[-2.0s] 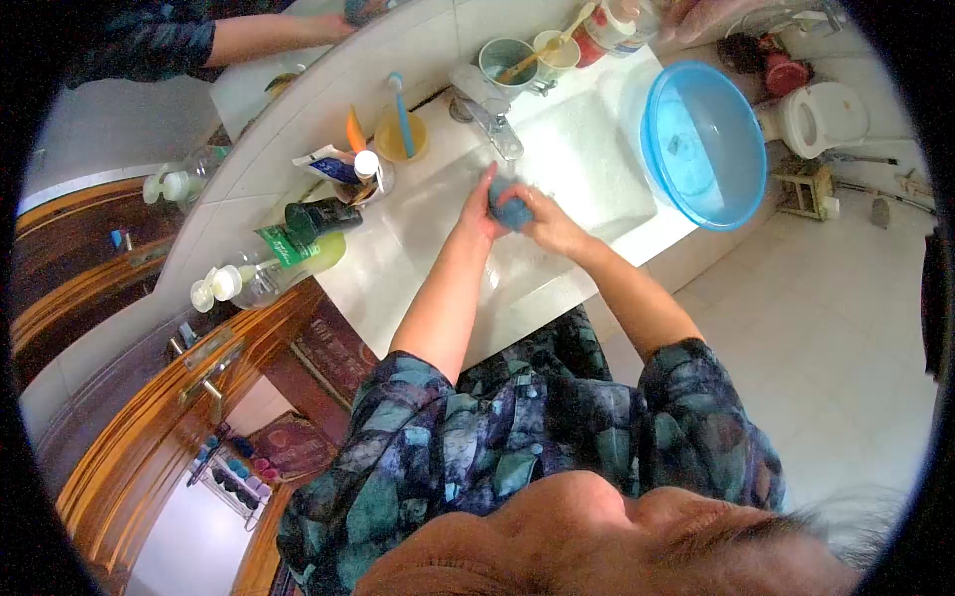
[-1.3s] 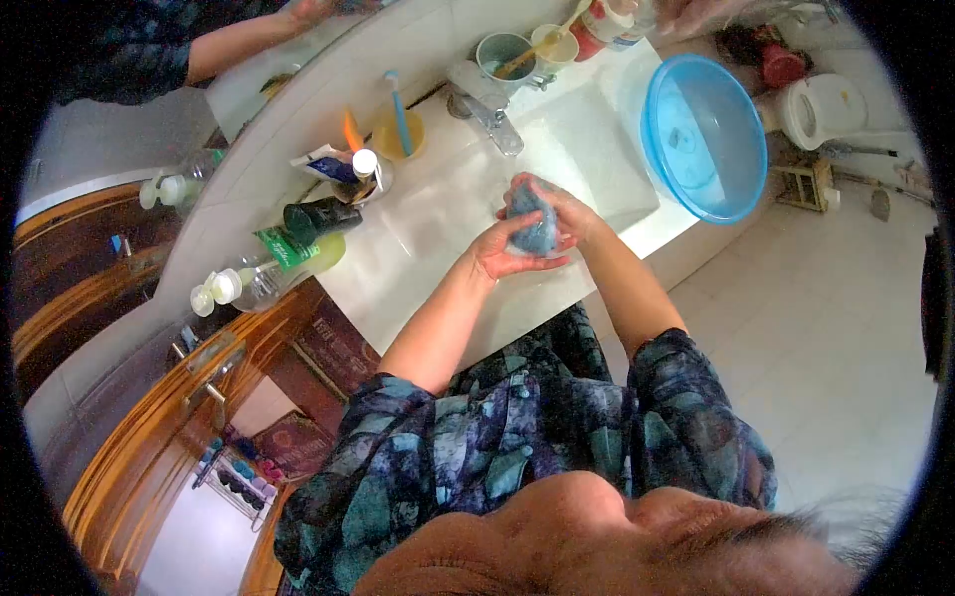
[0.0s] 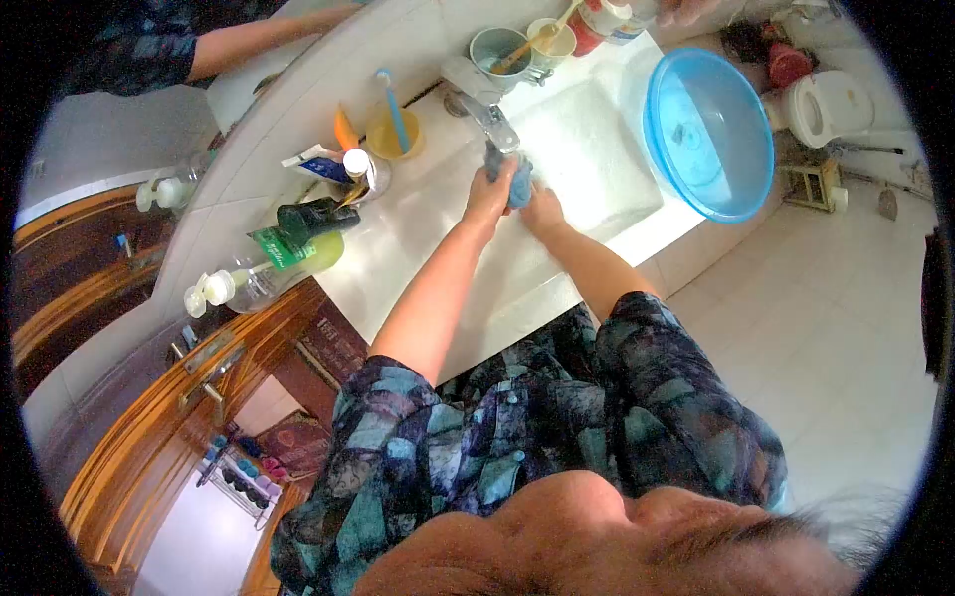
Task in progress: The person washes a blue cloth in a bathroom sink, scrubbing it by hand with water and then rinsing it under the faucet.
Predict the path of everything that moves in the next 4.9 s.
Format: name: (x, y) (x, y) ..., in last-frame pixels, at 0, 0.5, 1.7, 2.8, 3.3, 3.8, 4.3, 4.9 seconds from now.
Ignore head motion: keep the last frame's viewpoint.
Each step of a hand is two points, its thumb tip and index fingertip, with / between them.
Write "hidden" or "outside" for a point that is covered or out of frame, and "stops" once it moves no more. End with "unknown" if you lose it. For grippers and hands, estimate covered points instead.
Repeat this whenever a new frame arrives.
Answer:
blue cloth: (510, 177) (525, 183) (516, 184) (556, 193) (497, 205) (507, 209) (507, 179) (504, 175)
left hand: (513, 157)/(509, 174) (516, 176)/(513, 175) (579, 224)/(569, 208) (550, 158)/(547, 148) (531, 199)/(541, 192) (541, 197)/(550, 183) (530, 178)/(524, 166) (457, 157)/(485, 147)
right hand: (522, 200)/(522, 196) (532, 159)/(520, 162) (486, 181)/(487, 153) (543, 156)/(545, 143) (555, 129)/(563, 108) (541, 147)/(535, 143) (541, 142)/(529, 143) (548, 160)/(540, 156)

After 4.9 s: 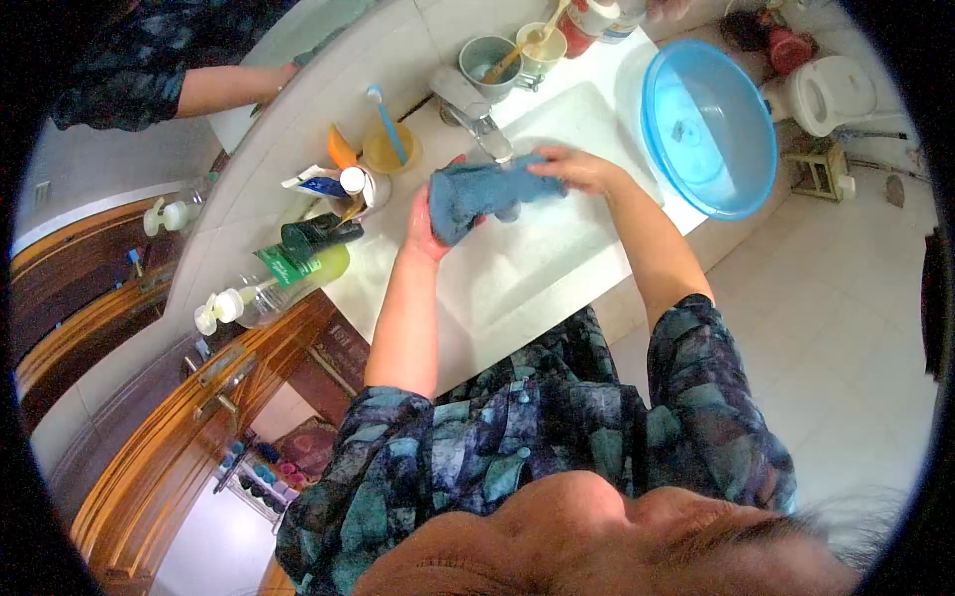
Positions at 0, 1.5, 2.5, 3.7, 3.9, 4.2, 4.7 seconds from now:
blue cloth: (489, 191) (501, 194) (514, 189) (489, 207) (485, 213) (521, 200) (503, 186)
left hand: (441, 178)/(468, 165) (467, 168)/(499, 173) (500, 186)/(484, 162) (480, 164)/(499, 173) (483, 182)/(502, 181) (495, 172)/(506, 173) (477, 167)/(494, 173)
right hand: (533, 172)/(526, 168) (481, 186)/(484, 177) (502, 185)/(495, 163) (460, 229)/(468, 213) (464, 212)/(476, 201) (527, 153)/(526, 162) (500, 172)/(500, 156)

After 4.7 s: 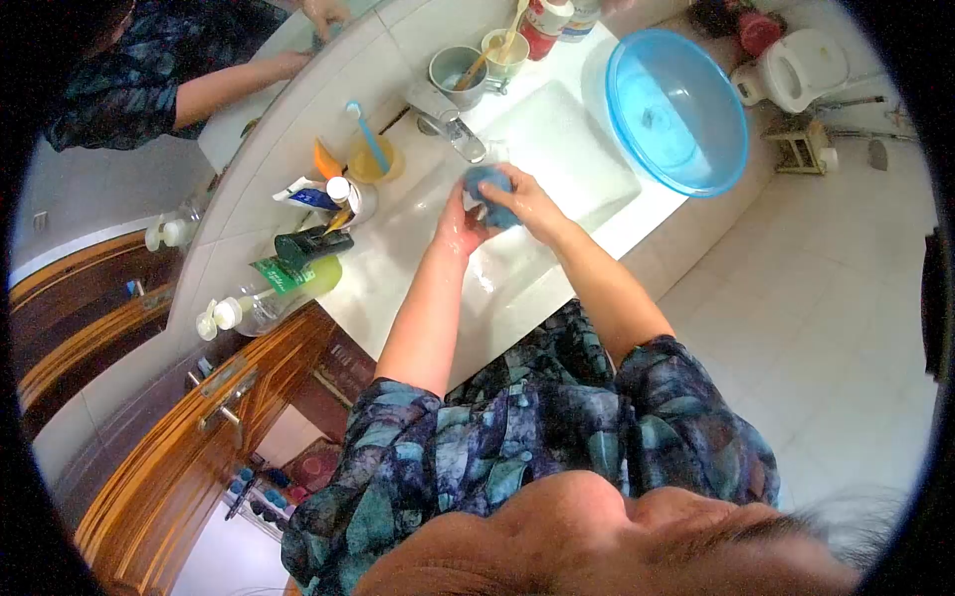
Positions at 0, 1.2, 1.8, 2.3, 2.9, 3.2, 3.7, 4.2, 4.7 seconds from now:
blue cloth: (491, 197) (506, 163) (463, 204) (440, 220) (492, 283) (486, 271) (473, 305) (508, 279) (610, 293)
chrome faucet lever: (431, 103) (431, 103) (431, 103) (431, 103) (431, 103) (431, 103) (450, 164) (320, 205) (320, 205)
left hand: (466, 179)/(483, 183) (466, 182)/(510, 203) (447, 204)/(458, 207) (424, 219)/(448, 205) (490, 295)/(486, 293) (482, 305)/(468, 282) (487, 315)/(477, 312) (473, 286)/(485, 278) (629, 364)/(638, 347)
right hand: (486, 184)/(486, 168) (520, 209)/(503, 186) (488, 196)/(480, 188) (455, 191)/(428, 189) (466, 257)/(475, 261) (477, 234)/(482, 230) (483, 223)/(480, 194) (548, 273)/(543, 255) (572, 291)/(561, 277)

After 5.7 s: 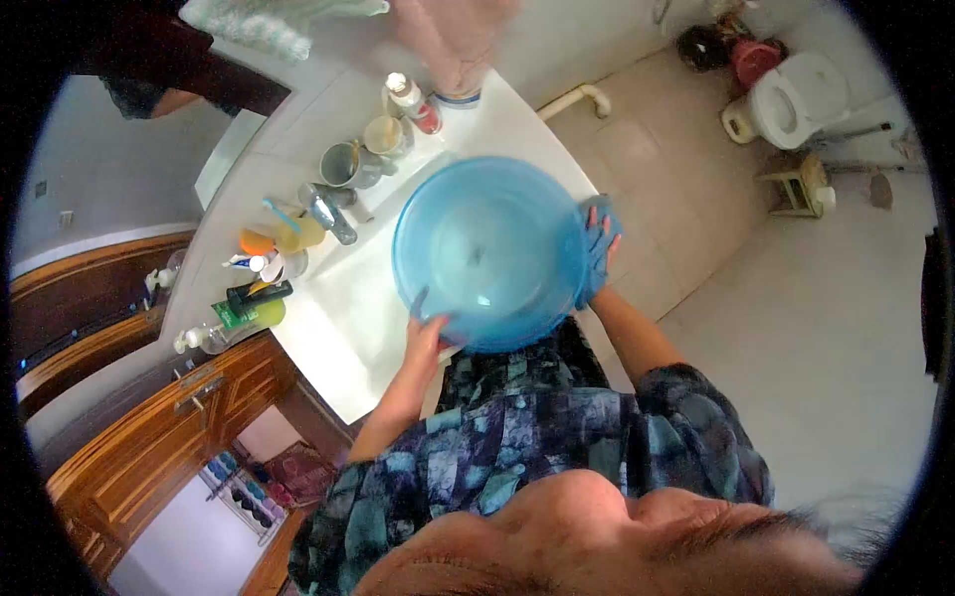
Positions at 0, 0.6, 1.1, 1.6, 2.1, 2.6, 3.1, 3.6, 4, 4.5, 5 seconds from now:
blue cloth: (594, 250) (462, 156) (406, 207) (401, 191) (367, 222) (328, 278) (308, 316) (365, 341) (435, 284) (411, 248) (336, 301)
blue plastic basin: (489, 255) (354, 349) (337, 356) (327, 373) (304, 387) (303, 398) (297, 411) (309, 389) (300, 391) (278, 423) (278, 423)
chrome faucet lever: (322, 207) (322, 207) (322, 207) (322, 207) (322, 207) (322, 207) (322, 207) (322, 207) (322, 207) (322, 207) (258, 280)
left hand: (444, 315)/(424, 289) (374, 413)/(363, 404) (360, 413)/(363, 408) (354, 427)/(349, 421) (328, 435)/(328, 431) (327, 445)/(323, 436) (325, 454)/(320, 449) (335, 431)/(335, 425) (330, 424)/(332, 419) (321, 439)/(341, 425) (246, 308)/(261, 298)
right hand: (581, 225)/(579, 209) (429, 172)/(422, 148) (389, 202)/(391, 193) (385, 163)/(385, 175) (354, 191)/(352, 201) (308, 263)/(311, 253) (292, 320)/(285, 303) (375, 346)/(354, 343) (431, 294)/(419, 283) (402, 245)/(394, 234) (321, 309)/(312, 300)

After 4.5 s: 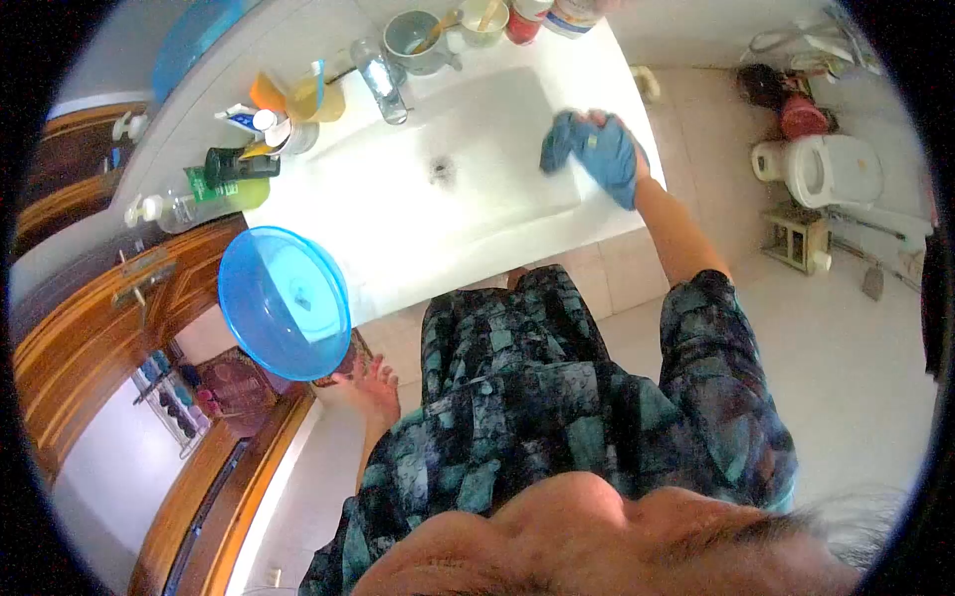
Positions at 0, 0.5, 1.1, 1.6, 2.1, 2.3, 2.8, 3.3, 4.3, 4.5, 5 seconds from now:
blue cloth: (594, 155) (488, 172) (411, 166) (361, 269) (434, 179) (398, 162) (407, 180) (369, 224) (402, 192) (417, 191) (430, 187)
chrome faucet lever: (376, 74) (343, 84) (373, 71) stops
left hand: (335, 368)/(366, 350) (309, 117)/(338, 113) (313, 202)/(317, 189) (277, 279)/(277, 264) (392, 184)/(397, 178) (403, 161)/(402, 157) (357, 172)/(365, 163) (351, 192)/(379, 190) (380, 185)/(398, 170) (379, 177)/(404, 170) (418, 227)/(398, 223)
right hand: (586, 145)/(577, 126) (445, 173)/(435, 152) (389, 157)/(380, 146) (343, 278)/(340, 276) (419, 192)/(416, 175) (384, 156)/(390, 143) (433, 130)/(414, 147) (338, 259)/(351, 242) (350, 236)/(363, 224) (402, 148)/(419, 146) (479, 162)/(485, 124)

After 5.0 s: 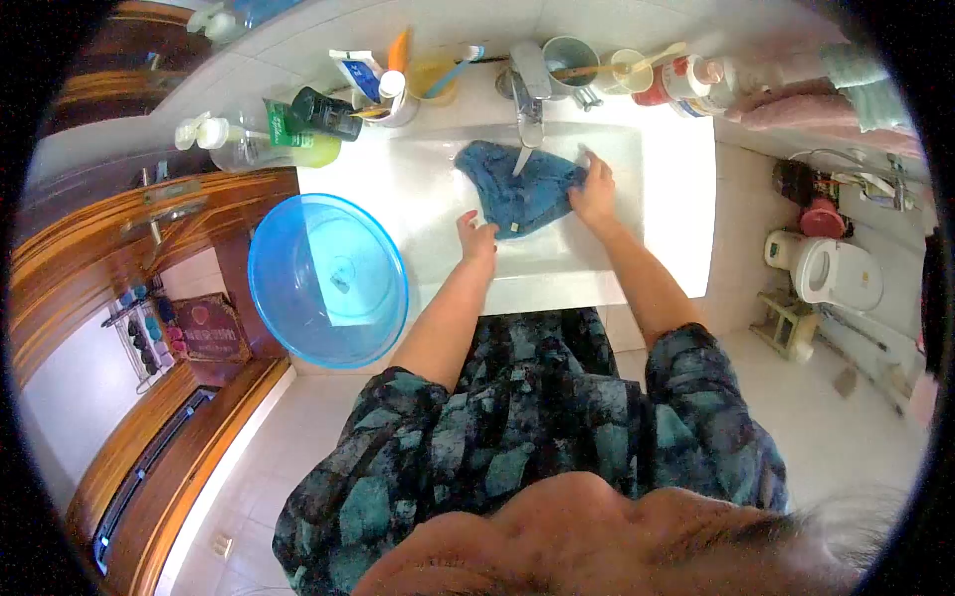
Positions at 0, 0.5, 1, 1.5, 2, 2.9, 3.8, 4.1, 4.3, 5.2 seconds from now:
blue cloth: (519, 188) (478, 206) (514, 180) (471, 205) (503, 174) (481, 190) (410, 194) (481, 233) (552, 230) (541, 237)
left hand: (496, 220)/(474, 210) (455, 180)/(487, 179) (471, 173)/(479, 174) (455, 182)/(479, 176) (490, 176)/(487, 169) (477, 190)/(494, 185) (440, 258)/(430, 248) (452, 256)/(447, 247) (463, 255)/(461, 248) (470, 262)/(471, 256)
right hand: (569, 179)/(586, 149) (452, 234)/(464, 229) (544, 143)/(553, 144) (447, 235)/(455, 223) (534, 154)/(543, 145) (466, 190)/(478, 183) (405, 201)/(411, 178) (482, 257)/(480, 233) (556, 251)/(548, 232) (540, 251)/(549, 247)

